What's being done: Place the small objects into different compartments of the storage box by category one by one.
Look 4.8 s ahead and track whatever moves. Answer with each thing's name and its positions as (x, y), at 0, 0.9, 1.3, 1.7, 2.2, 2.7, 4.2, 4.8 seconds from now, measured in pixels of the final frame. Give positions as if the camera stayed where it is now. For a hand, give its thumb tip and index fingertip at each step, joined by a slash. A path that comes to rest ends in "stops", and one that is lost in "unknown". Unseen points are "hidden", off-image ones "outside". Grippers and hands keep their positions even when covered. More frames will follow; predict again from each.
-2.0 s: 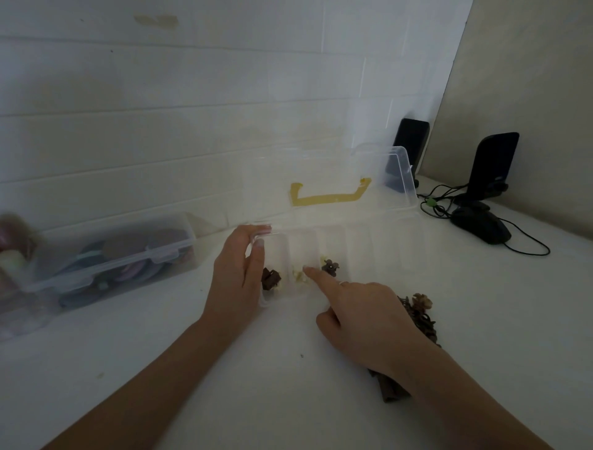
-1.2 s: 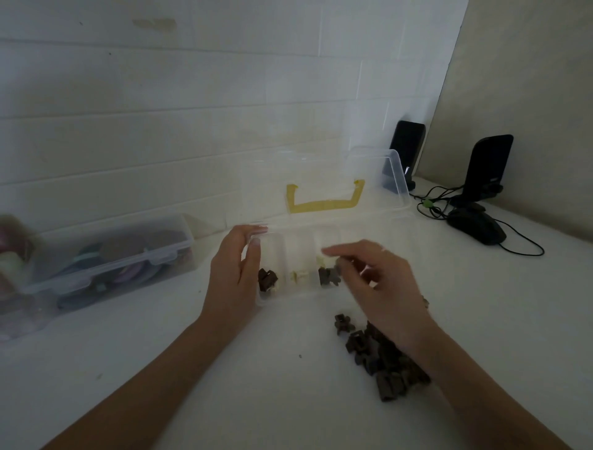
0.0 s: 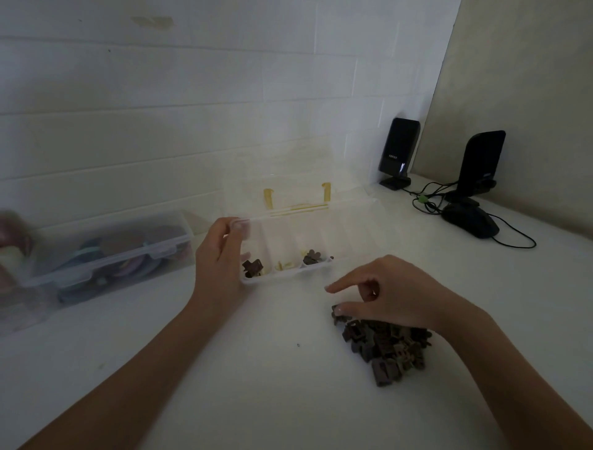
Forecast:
clear compartment box with yellow handle: (308, 229) (315, 230) (321, 228) (321, 229) (321, 230) (321, 230) (327, 229) (327, 225)
tiny gray-brown hair clip: (331, 258) (340, 263) (345, 265) (345, 264) (345, 264) (345, 264) hidden hidden
brown flower hair clip: (339, 315) (338, 245) (319, 256) (319, 256) (318, 255) (319, 255) hidden hidden
brown square hair clip: (353, 331) (353, 331) (353, 331) (353, 331) (353, 331) (339, 329) (300, 281) (306, 247)
left hand: (239, 224)/(251, 227) (246, 226)/(260, 227) (251, 229)/(263, 230) (251, 227)/(264, 229) (252, 227)/(268, 229) (252, 228)/(268, 228) (258, 233)/(269, 229) (259, 233)/(268, 231)
right hand: (335, 305)/(323, 286) (336, 256)/(341, 245) (330, 263)/(325, 254) (358, 258)/(344, 268) (369, 317)/(337, 326) (337, 329)/(335, 320) (298, 280)/(306, 275) (305, 257)/(315, 241)

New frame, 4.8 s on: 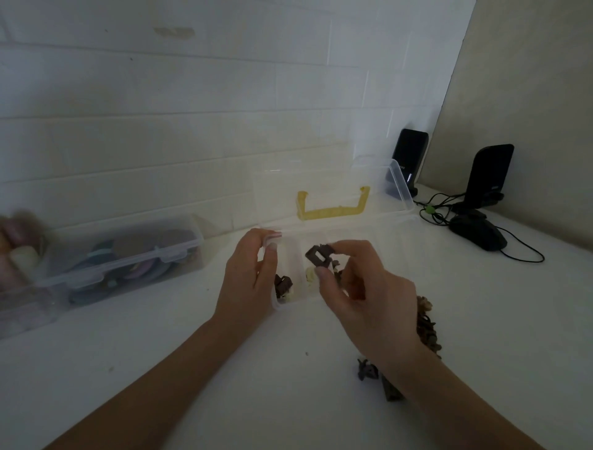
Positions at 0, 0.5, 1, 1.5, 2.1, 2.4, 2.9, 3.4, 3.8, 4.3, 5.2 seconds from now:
clear compartment box with yellow handle: (337, 234) (336, 237) (331, 241) (332, 240) (335, 240) (336, 235) (328, 244) (325, 242) (326, 242) (330, 243) (333, 245)
brown square hair clip: (320, 256) (280, 277) (276, 277) (276, 277) (283, 282) hidden hidden hidden hidden hidden hidden
dark brown square hair clip: hidden hidden (380, 325) (361, 314) (307, 272) (293, 274) (276, 274) (269, 272) (270, 272) (276, 275) (283, 279)
gray flower hair clip: hidden hidden hidden hidden hidden hidden hidden (387, 314) (384, 314) (356, 264) (336, 264)
left hand: (270, 240)/(279, 238) (268, 238)/(279, 239) (264, 236)/(275, 238) (265, 235)/(276, 239) (274, 241)/(284, 245) (272, 242)/(283, 244) (264, 237)/(275, 243) (259, 235)/(270, 244) (258, 234)/(270, 242) (264, 238)/(276, 241) (272, 242)/(282, 246)
right hand: (319, 266)/(329, 250) (328, 259)/(337, 259) (374, 305)/(369, 297) (351, 321)/(354, 312) (310, 279)/(298, 259) (292, 283)/(296, 271) (342, 272)/(349, 280) (387, 277)/(393, 295) (380, 307)/(379, 308) (358, 266)/(362, 265) (376, 275)/(342, 263)

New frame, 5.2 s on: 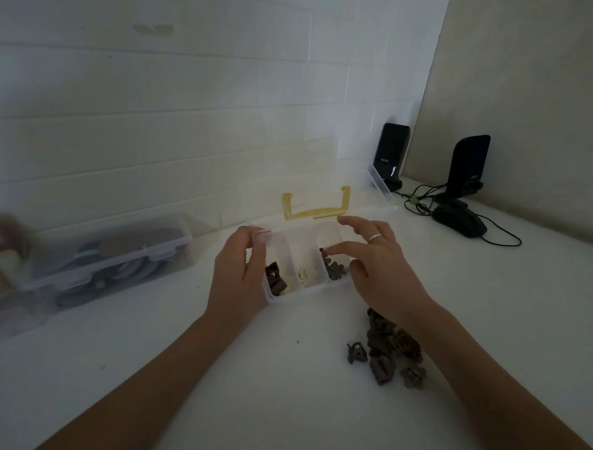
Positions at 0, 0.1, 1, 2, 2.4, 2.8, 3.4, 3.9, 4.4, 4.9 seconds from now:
tiny gray-brown hair clip: hidden hidden (344, 264) (351, 269) (354, 271) (351, 270) stops
tan flower hair clip: hidden hidden (387, 294) (325, 235) (321, 246) (317, 247) (311, 249) (310, 250) (312, 249) hidden
gray-brown flower hair clip: hidden hidden hidden (354, 296) (354, 296) (354, 296) (354, 295) (342, 281) (331, 247) (318, 252)
right hand: (362, 263)/(329, 253) (368, 257)/(338, 258) (399, 286)/(379, 283) (328, 246)/(327, 240) (360, 242)/(340, 238) (366, 266)/(349, 262) (347, 293)/(348, 279) (341, 289)/(340, 273) (333, 255)/(329, 236) (379, 273)/(374, 272)

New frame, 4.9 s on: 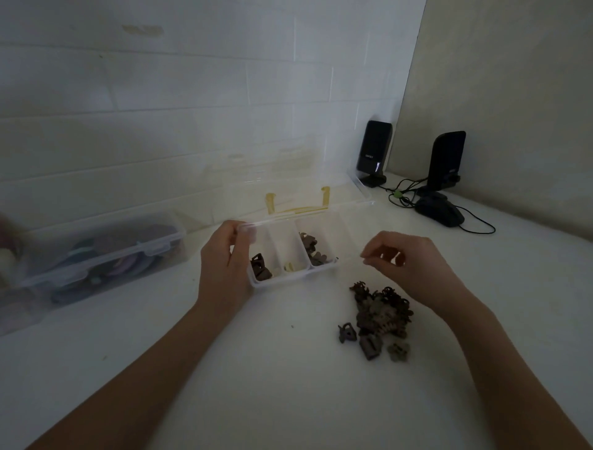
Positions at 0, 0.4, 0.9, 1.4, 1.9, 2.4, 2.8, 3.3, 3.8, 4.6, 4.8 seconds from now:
clear compartment box with yellow handle: (307, 230) (306, 229) (306, 230) (314, 224) (317, 224) (317, 224) (316, 224) (308, 222) (309, 223) (320, 226) (318, 228)
tiny dark brown hair clip: (358, 289) (357, 287) (356, 267) (357, 250) (339, 258) (371, 234) (363, 254) (351, 256) hidden hidden hidden
dark brown flower hair clip: hidden hidden (362, 297) (362, 297) (362, 297) (362, 297) (362, 297) (359, 297) (344, 263) (319, 245) (319, 246)
left hand: (245, 227)/(256, 236) (244, 227)/(255, 235) (245, 227)/(253, 236) (243, 222)/(255, 221) (247, 224)/(260, 222) (247, 223)/(260, 221) (243, 223)/(256, 219) (236, 220)/(249, 219) (236, 221)/(250, 220) (249, 226)/(265, 228) (249, 226)/(264, 230)
right hand: (366, 260)/(361, 259) (364, 284)/(343, 279) (361, 270)/(339, 258) (356, 254)/(356, 250) (342, 266)/(340, 262) (372, 240)/(365, 225) (369, 243)/(368, 232) (348, 295)/(345, 282) (346, 265)/(337, 256) (337, 247)/(323, 236) (356, 248)/(336, 245)

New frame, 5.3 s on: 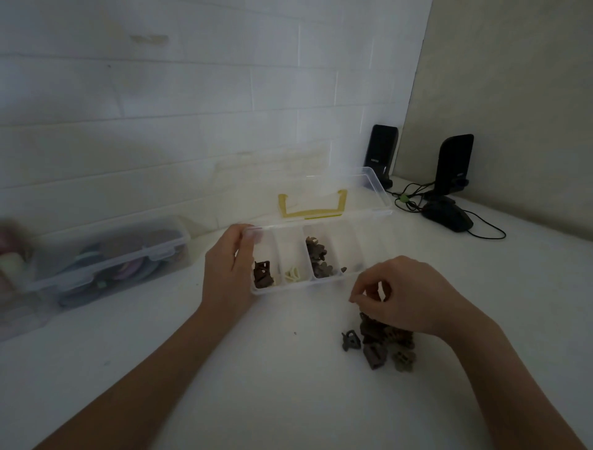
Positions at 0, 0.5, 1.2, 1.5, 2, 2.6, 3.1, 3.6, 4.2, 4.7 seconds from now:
clear compartment box with yellow handle: (318, 234) (317, 235) (324, 233) (328, 233) (317, 233) (306, 231) (306, 231) (310, 232) (310, 227) (314, 233)
tiny gray-brown hair clip: (344, 270) (344, 269) (343, 268) (342, 268) (342, 267) (335, 260) (334, 261) hidden hidden (342, 265)
dark brown flower hair clip: (317, 251) (317, 251) (322, 252) (320, 251) (316, 249) (307, 245) (307, 245) (313, 246) stops
gray-brown claw hair clip: (350, 341) (349, 315) (338, 265) (304, 277) (294, 276) (288, 270) (288, 271) (293, 274) stops
brown square hair clip: (372, 330) (372, 330) (372, 330) (372, 330) (372, 330) (369, 327) (343, 277) (322, 276) (259, 257) (259, 258)
right hand: (350, 298)/(348, 300) (334, 327)/(342, 313) (341, 271)/(330, 258) (309, 281)/(307, 270) (359, 272)/(349, 265) (365, 342)/(352, 318) (346, 284)/(333, 269) (320, 286)/(316, 274) (292, 260)/(289, 258) (365, 379)/(349, 337)

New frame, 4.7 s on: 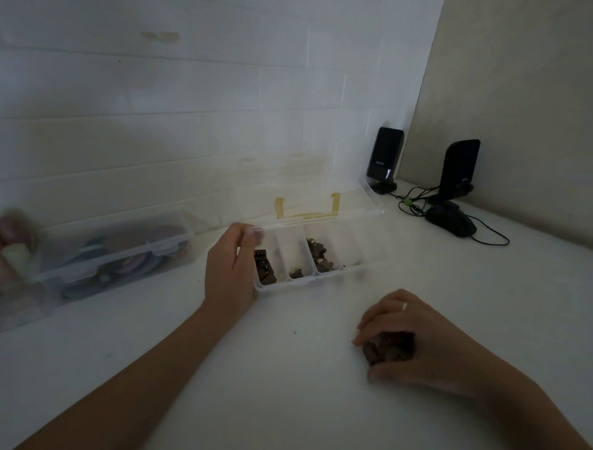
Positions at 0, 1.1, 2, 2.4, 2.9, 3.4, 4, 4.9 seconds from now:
mauve-brown square hair clip: (374, 352) (283, 255) (268, 261) (268, 261) (263, 258) (262, 256) (264, 256) (259, 259)
bunch of small brown hair clips: (398, 347) (398, 347) (398, 347) (384, 321) (315, 325) (318, 329) stops
small dark claw hair clip: hidden hidden hidden hidden hidden (301, 313) (297, 314) (353, 245)
left hand: (249, 231)/(261, 239) (251, 231)/(265, 238) (251, 232)/(264, 241) (253, 232)/(264, 242) (246, 229)/(258, 238) (246, 228)/(259, 237) (249, 226)/(262, 234) (244, 225)/(256, 224)
right hand: (363, 380)/(348, 338) (274, 267)/(294, 259) (388, 225)/(362, 260) (360, 318)/(372, 279) (297, 314)/(293, 292) (310, 304)/(288, 297) (299, 314)/(284, 306) (350, 254)/(356, 244)

